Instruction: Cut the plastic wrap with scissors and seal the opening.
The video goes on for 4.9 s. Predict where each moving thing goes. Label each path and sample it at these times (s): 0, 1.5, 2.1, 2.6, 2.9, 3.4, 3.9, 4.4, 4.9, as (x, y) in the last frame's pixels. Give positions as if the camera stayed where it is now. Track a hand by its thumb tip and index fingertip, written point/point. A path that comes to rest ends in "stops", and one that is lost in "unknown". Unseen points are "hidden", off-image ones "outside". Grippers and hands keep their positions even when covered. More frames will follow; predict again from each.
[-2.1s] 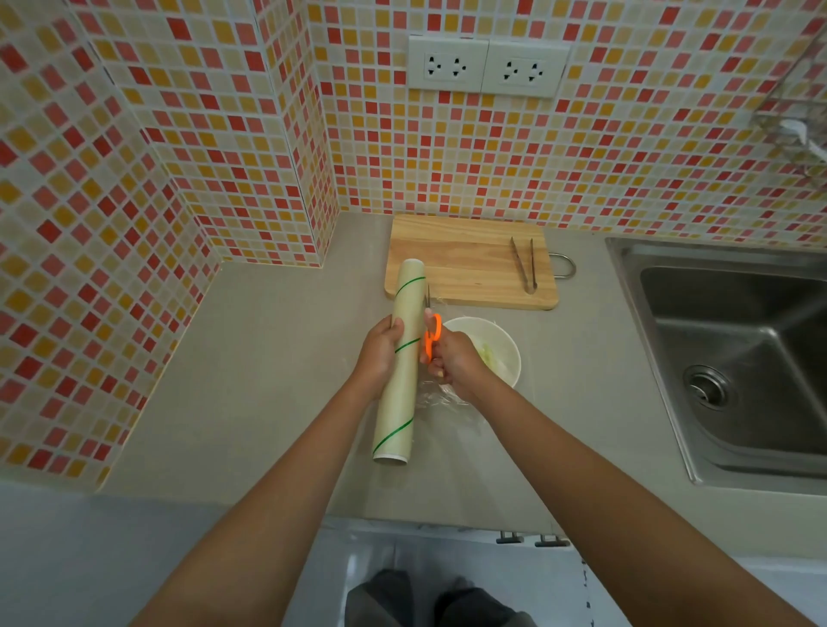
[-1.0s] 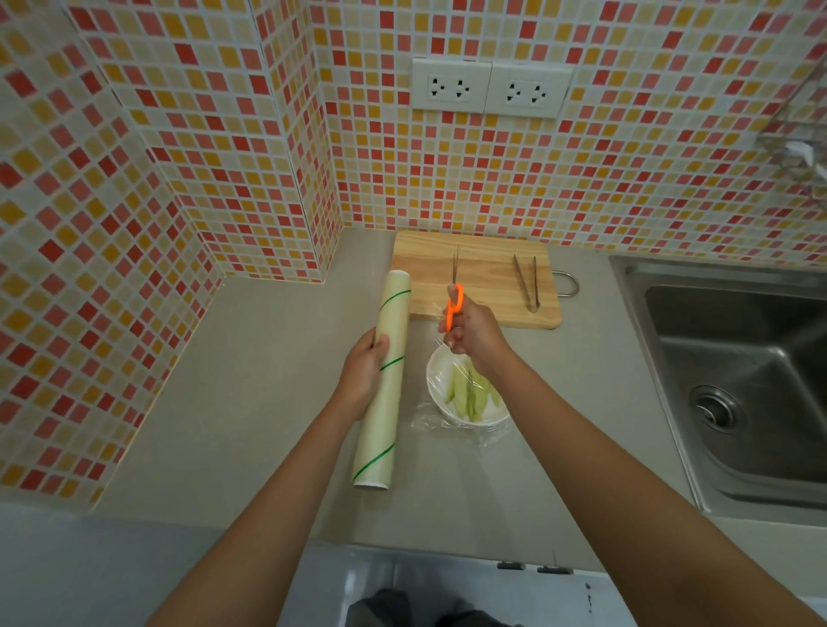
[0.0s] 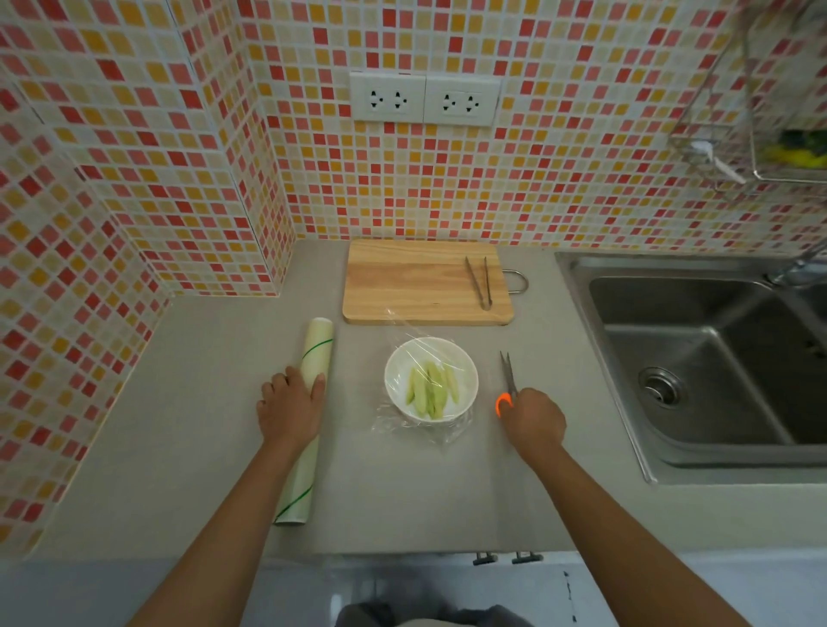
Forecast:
clear sheet of plastic wrap: (426, 384) (440, 380) (440, 383) (440, 389) (441, 389) (442, 390) (442, 394) stops
left hand: (317, 376)/(288, 373) (404, 352)/(404, 367) (401, 347)/(399, 372) (399, 350)/(392, 375) (400, 351)/(394, 376) (400, 351)/(397, 373) (402, 351)/(400, 372) (402, 358)/(408, 365) (376, 337)/(386, 337)
right hand: (510, 398)/(517, 412) (473, 338)/(471, 368) (466, 339)/(455, 352) (476, 349)/(461, 351) (455, 336)/(442, 340) (463, 332)/(447, 345) (450, 342)/(434, 351) (453, 346)/(437, 352) (461, 352)/(445, 354)

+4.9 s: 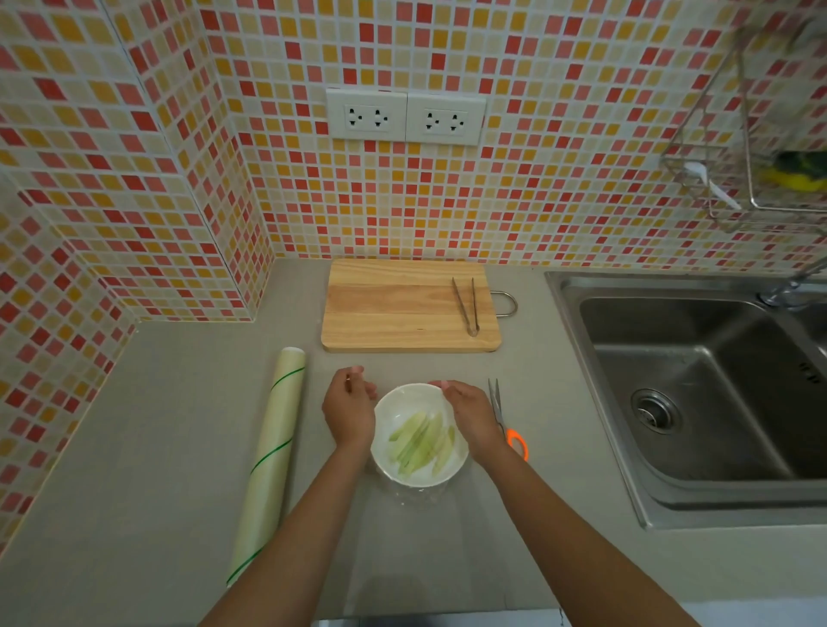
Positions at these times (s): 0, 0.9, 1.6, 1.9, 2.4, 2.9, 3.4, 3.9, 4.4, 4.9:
left hand: (354, 371)/(365, 371) (361, 388)/(368, 375) (376, 374)/(407, 390) (371, 378)/(391, 404) (377, 375)/(372, 415) (390, 391)/(376, 415) (371, 409)/(372, 392) (362, 386)/(391, 379) (332, 392)/(364, 380) (347, 384)/(394, 382)
right hand: (445, 387)/(428, 388) (434, 377)/(423, 394) (437, 385)/(419, 388) (449, 391)/(430, 392) (451, 396)/(432, 397) (449, 396)/(432, 399) (449, 399)/(431, 398) (447, 392)/(428, 389) (458, 381)/(444, 382) (449, 386)/(432, 383)

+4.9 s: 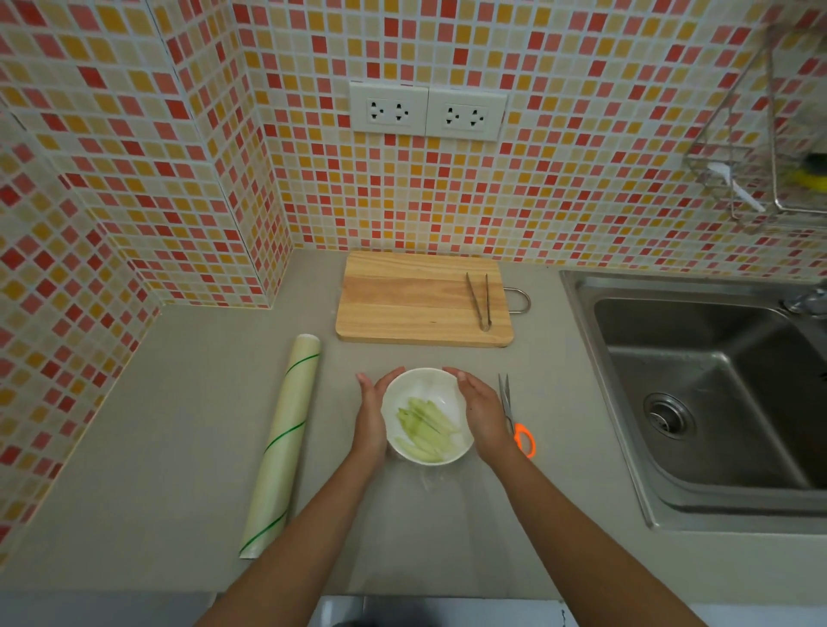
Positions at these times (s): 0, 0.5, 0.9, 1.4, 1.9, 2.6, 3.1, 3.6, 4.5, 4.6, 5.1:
white bowl of cucumber sticks: (428, 416) (425, 417) (419, 416) (420, 420) (416, 417) (423, 413) (421, 407) (423, 406) (422, 399) stops
clear sheet of plastic wrap: (428, 418) (425, 418) (419, 416) (420, 420) (416, 417) (423, 413) (421, 407) (423, 406) (422, 399) stops
left hand: (360, 371)/(405, 372) (362, 370)/(392, 367) (364, 354)/(409, 370) (368, 362)/(393, 363) (349, 387)/(372, 379) (385, 360)/(410, 369) (375, 370)/(400, 371) (384, 363)/(405, 367) (370, 374)/(397, 384) (372, 367)/(394, 373) (369, 378)/(391, 372)
right hand: (459, 377)/(442, 374) (456, 366)/(435, 372) (460, 368)/(437, 376) (449, 377)/(430, 389) (450, 366)/(425, 383) (456, 367)/(431, 388) (462, 371)/(441, 385) (458, 375)/(438, 380) (466, 382)/(447, 381) (465, 384)/(448, 380) (465, 367)/(440, 370)

